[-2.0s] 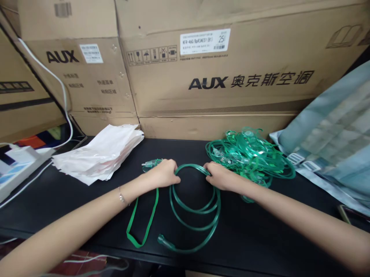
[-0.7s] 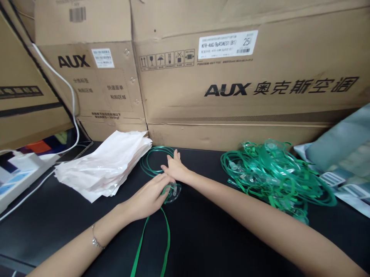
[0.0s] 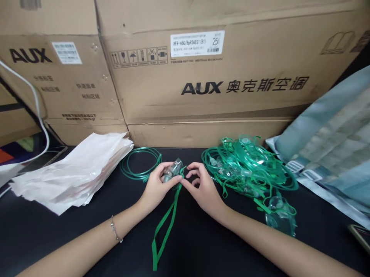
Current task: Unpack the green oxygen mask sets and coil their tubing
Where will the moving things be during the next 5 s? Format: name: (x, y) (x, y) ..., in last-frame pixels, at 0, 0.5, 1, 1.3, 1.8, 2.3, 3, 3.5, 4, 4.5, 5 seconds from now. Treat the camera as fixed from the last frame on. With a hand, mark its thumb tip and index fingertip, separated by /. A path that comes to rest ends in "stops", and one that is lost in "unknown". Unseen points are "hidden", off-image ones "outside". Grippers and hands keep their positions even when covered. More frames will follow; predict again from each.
clear green oxygen mask: (173, 171) (176, 175) (173, 175) (174, 174) (156, 166) (172, 172) (170, 175) (175, 181) (176, 187) (176, 186) (174, 180)
green elastic strap: (166, 223) (166, 230) (166, 223) (169, 221) (171, 211) (175, 208) (197, 220) (216, 238) (223, 246) (223, 240) (204, 227)
left hand: (182, 175)/(177, 164) (178, 177)/(179, 169) (178, 176)/(177, 168) (177, 176)/(177, 166) (165, 164)/(161, 159) (177, 175)/(174, 164) (173, 171)/(174, 170) (180, 180)/(177, 178) (177, 181)/(182, 182) (178, 182)/(181, 180) (178, 184)/(175, 172)
right hand: (180, 179)/(185, 168) (182, 178)/(184, 189) (182, 180)/(178, 174) (187, 171)/(184, 176) (177, 205)/(188, 215) (185, 174)/(183, 169) (188, 174)/(186, 179) (181, 183)/(177, 185) (186, 185)/(175, 185) (183, 185)/(174, 187) (189, 170)/(185, 169)

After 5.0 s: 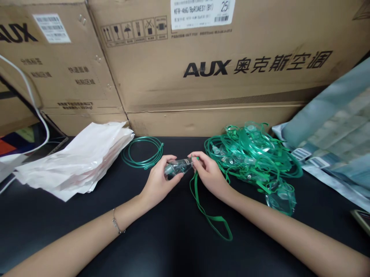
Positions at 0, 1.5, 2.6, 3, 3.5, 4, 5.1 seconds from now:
clear green oxygen mask: (177, 168) (183, 175) (175, 147) (174, 147) (174, 147) (176, 145) (192, 148)
green elastic strap: (207, 212) (213, 209) (192, 188) (193, 157) (194, 160) (170, 162) (170, 162)
small metal nose clip: hidden (189, 169) (193, 153) (202, 150) (208, 148) (198, 150) (205, 142)
left hand: (182, 172)/(178, 160) (183, 180)/(185, 172) (174, 139)/(169, 144) (183, 172)/(185, 166) (197, 161)/(192, 159) (176, 150)/(178, 141) (193, 156)/(192, 144)
right hand: (192, 158)/(188, 157) (187, 165)/(185, 165) (194, 157)/(189, 161) (199, 144)/(196, 146) (206, 144)/(202, 144) (197, 151)/(194, 153) (201, 142)/(203, 140)

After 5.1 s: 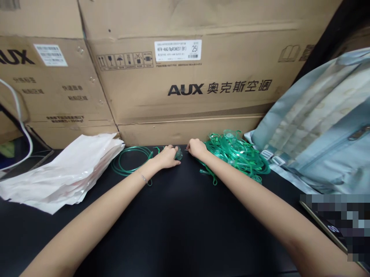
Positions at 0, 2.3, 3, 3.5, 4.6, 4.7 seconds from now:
green oxygen tubing: hidden hidden hidden (252, 143) (260, 115) (276, 99)
clear green oxygen mask: hidden hidden (234, 134) (231, 118) (172, 136) (171, 133)
green elastic strap: hidden hidden hidden (234, 135) (190, 156) (191, 154)
black smartphone: (334, 225) (334, 216) (364, 233) stops
left hand: (179, 162)/(178, 151) (186, 188)/(180, 191) (186, 190)/(182, 189) (203, 176)/(199, 164) (181, 146)/(176, 125) (181, 143)/(174, 124)
right hand: (186, 148)/(188, 147) (300, 202)/(306, 178) (231, 137)/(234, 128) (229, 128)/(227, 112) (275, 86)/(266, 87) (308, 46)/(291, 53)

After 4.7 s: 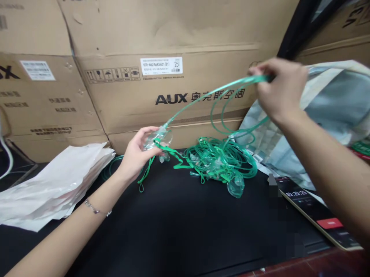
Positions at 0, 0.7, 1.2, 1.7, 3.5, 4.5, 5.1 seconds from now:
green oxygen tubing: (238, 108) (219, 153) (230, 162) (193, 167) (187, 181) (164, 184) (166, 192)
clear green oxygen mask: (157, 139) (176, 174) (179, 194) (156, 236) (91, 210) stops
green elastic strap: (176, 158) (199, 185) (199, 202) (182, 247) (115, 226) (137, 214) (137, 214)
left hand: (167, 148)/(160, 131) (181, 189)/(178, 161) (210, 150)/(214, 152) (179, 149)/(180, 155) (77, 224)/(98, 194) (152, 170)/(148, 174) (151, 173)/(148, 183)
right hand: (257, 68)/(248, 72) (207, 136)/(208, 138) (219, 128)/(216, 145) (231, 134)/(231, 134) (157, 276)/(157, 251) (197, 156)/(191, 147) (196, 99)/(186, 102)

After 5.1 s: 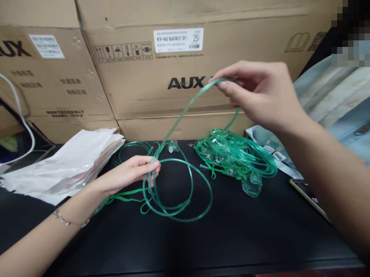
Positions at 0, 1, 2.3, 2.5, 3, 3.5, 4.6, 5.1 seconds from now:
green oxygen tubing: (178, 185) (179, 184) (187, 192) (189, 191) (188, 197) (187, 197) hidden (133, 154)
clear green oxygen mask: (99, 206) (99, 206) (99, 206) (99, 206) (99, 206) (99, 206) (99, 206) (114, 194)
green elastic strap: (132, 197) (132, 197) (132, 197) (132, 197) (132, 197) (132, 197) (132, 197) (145, 188)
left hand: (161, 163)/(158, 173) (164, 172)/(164, 161) (158, 181)/(164, 186) (167, 174)/(158, 173) (169, 185)/(164, 171) (168, 184)/(164, 180) unknown
right hand: (224, 76)/(208, 82) (204, 175)/(200, 166) (196, 203)/(185, 199) (186, 185)/(180, 169) (185, 170)/(179, 168) (186, 168)/(183, 167) (156, 185)/(148, 182) (168, 195)/(163, 193)

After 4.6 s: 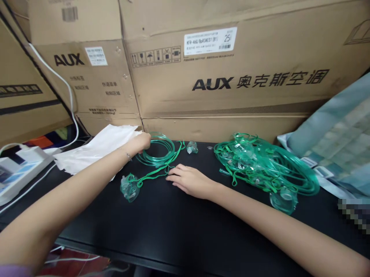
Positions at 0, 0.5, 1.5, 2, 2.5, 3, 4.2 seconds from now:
clear green oxygen mask: (130, 187) (141, 187) (174, 173) (183, 181) (180, 180) (183, 180) (155, 155)
green elastic strap: (156, 174) (168, 185) (203, 183) (203, 195) (201, 186) (207, 205) (174, 157)
right hand: (174, 184)/(167, 180) (187, 196)/(182, 192) (207, 171)/(207, 176) (196, 194)/(199, 202) (197, 189)/(201, 193) (191, 189)/(201, 199) (176, 168)/(174, 163)

